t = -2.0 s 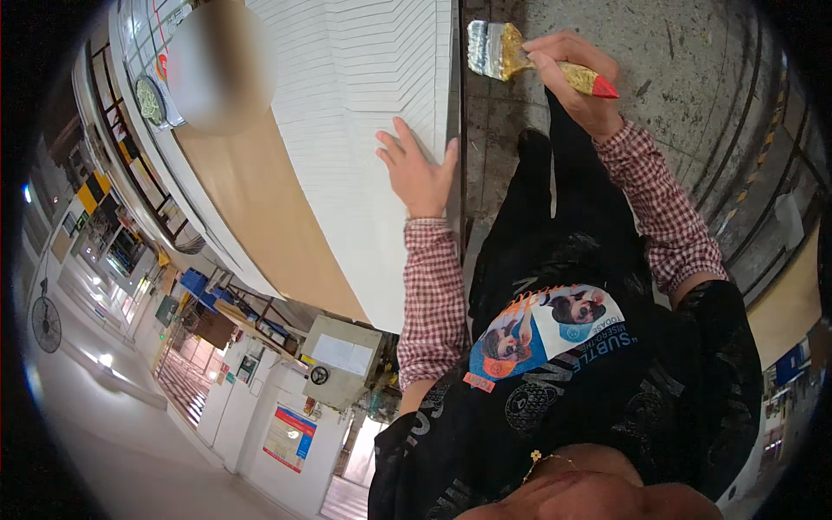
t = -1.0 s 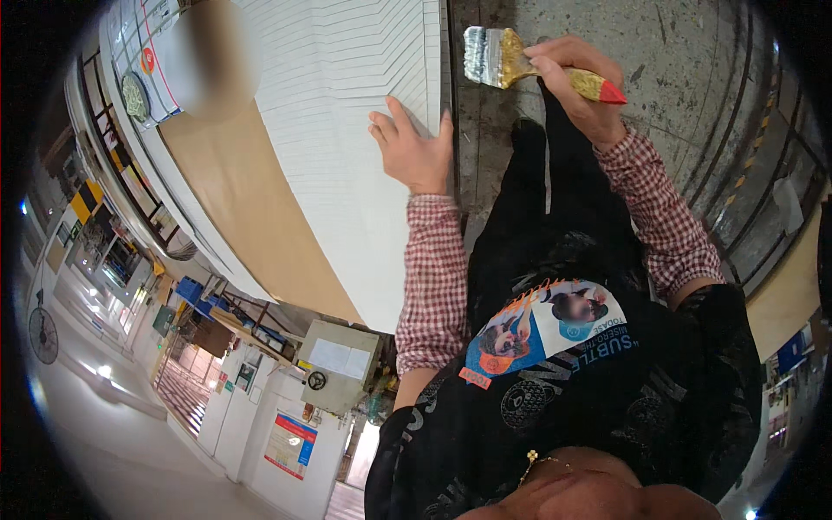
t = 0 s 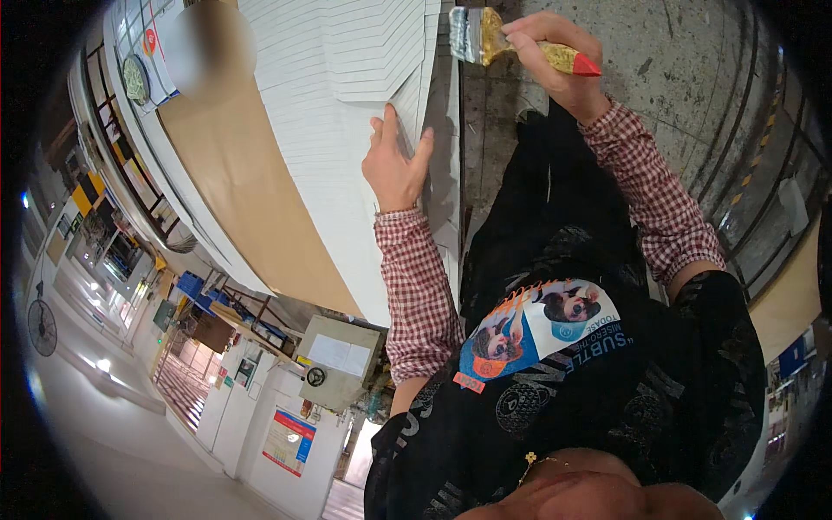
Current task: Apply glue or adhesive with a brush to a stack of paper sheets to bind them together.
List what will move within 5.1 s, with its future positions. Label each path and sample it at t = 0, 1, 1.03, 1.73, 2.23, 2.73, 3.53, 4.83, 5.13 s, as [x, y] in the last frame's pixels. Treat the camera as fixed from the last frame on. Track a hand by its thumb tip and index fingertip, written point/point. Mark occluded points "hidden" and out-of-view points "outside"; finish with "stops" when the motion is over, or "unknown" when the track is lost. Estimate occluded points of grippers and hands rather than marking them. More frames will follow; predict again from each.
glue brush with yellow, red-tipped handle: [504, 40] [495, 46] [494, 48] [525, 66] [525, 42] [502, 57] [502, 54] [517, 66] [508, 54]
fanned stack of white paper sheets: [354, 110] [351, 127] [353, 128] [348, 121] [343, 136] [357, 125] [366, 118] stops
left hand: [431, 134]/[387, 106] [430, 145]/[389, 126] [430, 145]/[390, 126] [445, 126]/[386, 108] [430, 136]/[369, 132] [427, 129]/[383, 116] [445, 123]/[397, 107] [448, 142]/[396, 123] [439, 140]/[403, 120]
right hand: [514, 41]/[512, 40] [511, 49]/[509, 51] [507, 50]/[505, 51] [556, 54]/[543, 52] [557, 55]/[550, 50] [520, 54]/[515, 52] [513, 55]/[513, 54] [528, 66]/[530, 66] [515, 53]/[519, 55]

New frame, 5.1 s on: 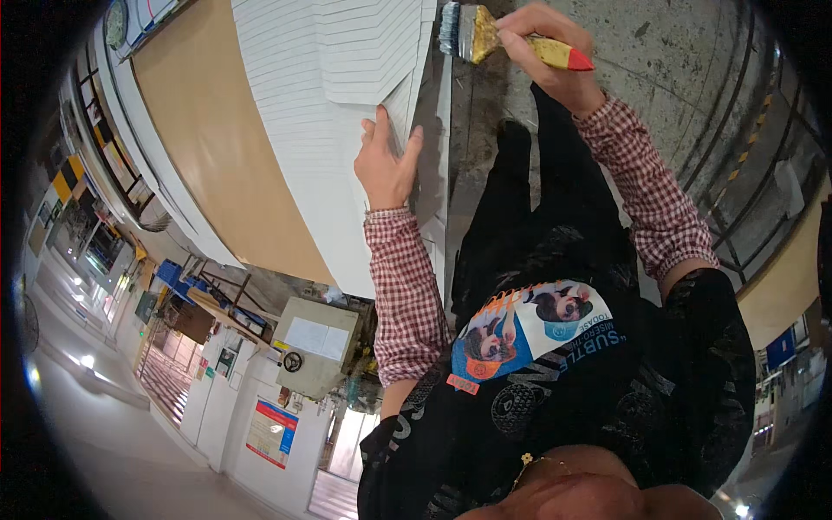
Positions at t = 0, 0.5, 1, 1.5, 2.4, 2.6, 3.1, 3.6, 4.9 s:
glue brush with yellow, red-tipped handle: [498, 38] [496, 46] [501, 36] [518, 57] [501, 29] [503, 61] [501, 75] [497, 40] [505, 64]
left hand: [416, 131]/[379, 109] [425, 121]/[383, 100] [432, 117]/[383, 96] [445, 124]/[378, 111] [431, 126]/[386, 101] [429, 121]/[384, 99] [441, 104]/[378, 86] [427, 126]/[371, 106] [438, 139]/[373, 128]
right hand: [506, 37]/[510, 40] [503, 40]/[509, 46] [508, 32]/[511, 33] [531, 53]/[531, 54] [511, 25]/[513, 30] [509, 51]/[512, 53] [510, 69]/[513, 68] [511, 36]/[513, 37] [516, 63]/[517, 61]

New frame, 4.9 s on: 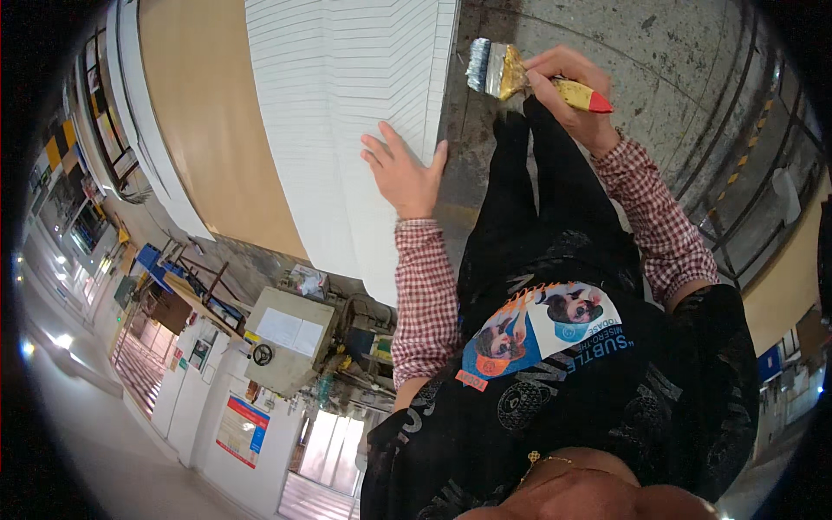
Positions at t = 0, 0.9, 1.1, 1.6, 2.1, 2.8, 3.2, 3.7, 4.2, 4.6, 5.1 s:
glue brush with yellow, red-tipped handle: [523, 75] [514, 86] [532, 86] [515, 51] [512, 50] [530, 66] [515, 46] [523, 71] [522, 64] [513, 62] [522, 81]
fanned stack of white paper sheets: [348, 117] [352, 107] [354, 114] [349, 115] [354, 105] [352, 114] [347, 100] [345, 97] [350, 111] [347, 103] [348, 100]
left hand: [440, 144]/[376, 126] [445, 124]/[389, 99] [461, 129]/[394, 110] [428, 144]/[385, 119] [438, 129]/[393, 104] [441, 140]/[384, 114] [429, 129]/[390, 102] [448, 116]/[394, 92] [441, 144]/[388, 118] [431, 135]/[388, 108] [453, 119]/[391, 98]
right hand: [534, 75]/[534, 73] [524, 87]/[526, 84] [542, 93]/[545, 87] [525, 54]/[526, 52] [524, 49]/[526, 49] [540, 66]/[541, 67] [521, 44]/[523, 45] [534, 73]/[535, 73] [534, 63]/[535, 63] [521, 60]/[524, 60] [536, 81]/[537, 81]

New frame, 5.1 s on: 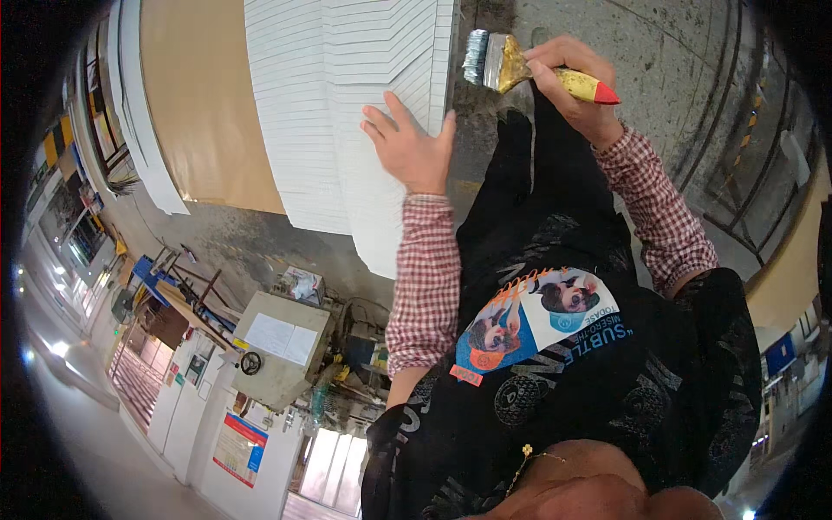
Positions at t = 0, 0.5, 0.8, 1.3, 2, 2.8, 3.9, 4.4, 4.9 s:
glue brush with yellow, red-tipped handle: [524, 68] [515, 41] [513, 56] [516, 86] [487, 48] [524, 81] [505, 73] [525, 73] [501, 47]
fanned stack of white paper sheets: [346, 96] [347, 105] [346, 98] [345, 109] [335, 109] [347, 95] [343, 80] stops
left hand: [453, 115]/[389, 93] [435, 141]/[388, 112] [434, 132]/[389, 102] [449, 129]/[387, 110] [415, 143]/[373, 120] [452, 133]/[382, 120] [436, 124]/[388, 94] [443, 134]/[378, 111] [423, 137]/[385, 108]
right hand: [538, 67]/[539, 68] [527, 45]/[529, 46] [524, 57]/[525, 55] [527, 88]/[531, 86] [498, 53]/[499, 51] [533, 82]/[537, 79] [513, 70]/[517, 68] [538, 70]/[538, 72] [511, 44]/[515, 45]

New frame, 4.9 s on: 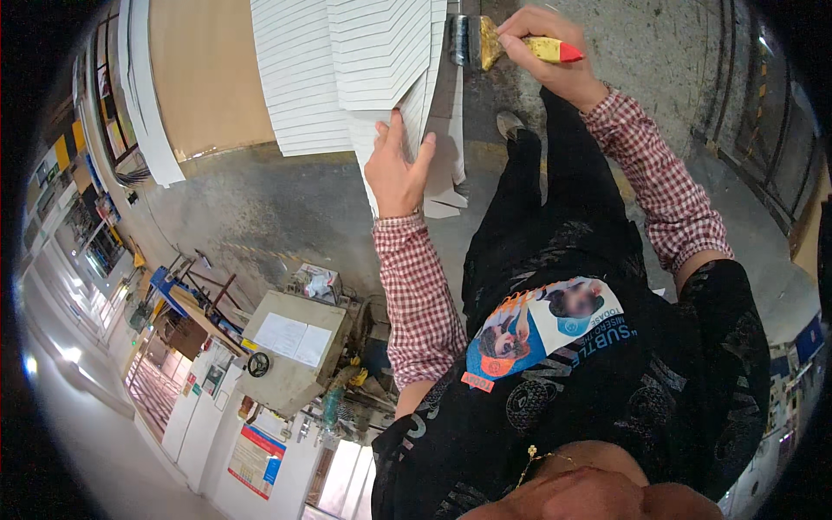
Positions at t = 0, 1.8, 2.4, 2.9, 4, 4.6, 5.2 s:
glue brush with yellow, red-tipped handle: [499, 43] [509, 64] [495, 78] [491, 69] [562, 97] [542, 104] [556, 102]
fanned stack of white paper sheets: [351, 88] [353, 84] [360, 106] [352, 100] outside outside [340, 49]
left hand: [433, 138]/[394, 113] [434, 143]/[397, 109] [435, 137]/[399, 103] [435, 124]/[396, 92] [467, 110]/[413, 102] [449, 122]/[404, 107] [434, 106]/[403, 93]
right hand: [507, 39]/[512, 39] [522, 77]/[523, 73] [505, 92]/[505, 85] [502, 92]/[501, 83] [574, 104]/[577, 104] [559, 107]/[560, 106] [566, 102]/[566, 103]

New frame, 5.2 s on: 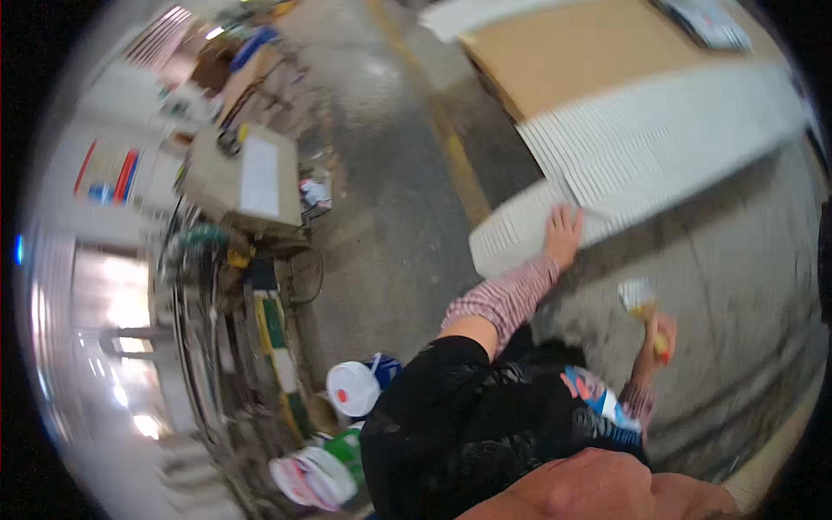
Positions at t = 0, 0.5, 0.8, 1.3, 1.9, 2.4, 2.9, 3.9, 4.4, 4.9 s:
glue brush with yellow, red-tipped handle: [646, 315] [633, 306] [634, 302] [633, 299] [623, 293] [622, 299] [632, 304] [624, 299] [627, 302] [636, 303]
fanned stack of white paper sheets: [624, 153] [599, 196] [603, 203] [600, 203] [590, 209] [556, 223] [543, 233] stops
left hand: [571, 237]/[577, 208] [568, 251]/[584, 211] [569, 254]/[588, 211] [572, 251]/[590, 213] [581, 253]/[597, 221] [590, 252]/[604, 221] [594, 255]/[608, 225] [594, 259]/[607, 227] stops
right hand: [650, 320]/[649, 321] [633, 315]/[635, 315] [631, 310]/[633, 311] [627, 308]/[630, 307] [614, 303]/[619, 301] [609, 311]/[616, 310] [630, 316]/[634, 313] [626, 303]/[629, 301] [634, 305]/[636, 305] [643, 306]/[643, 306]

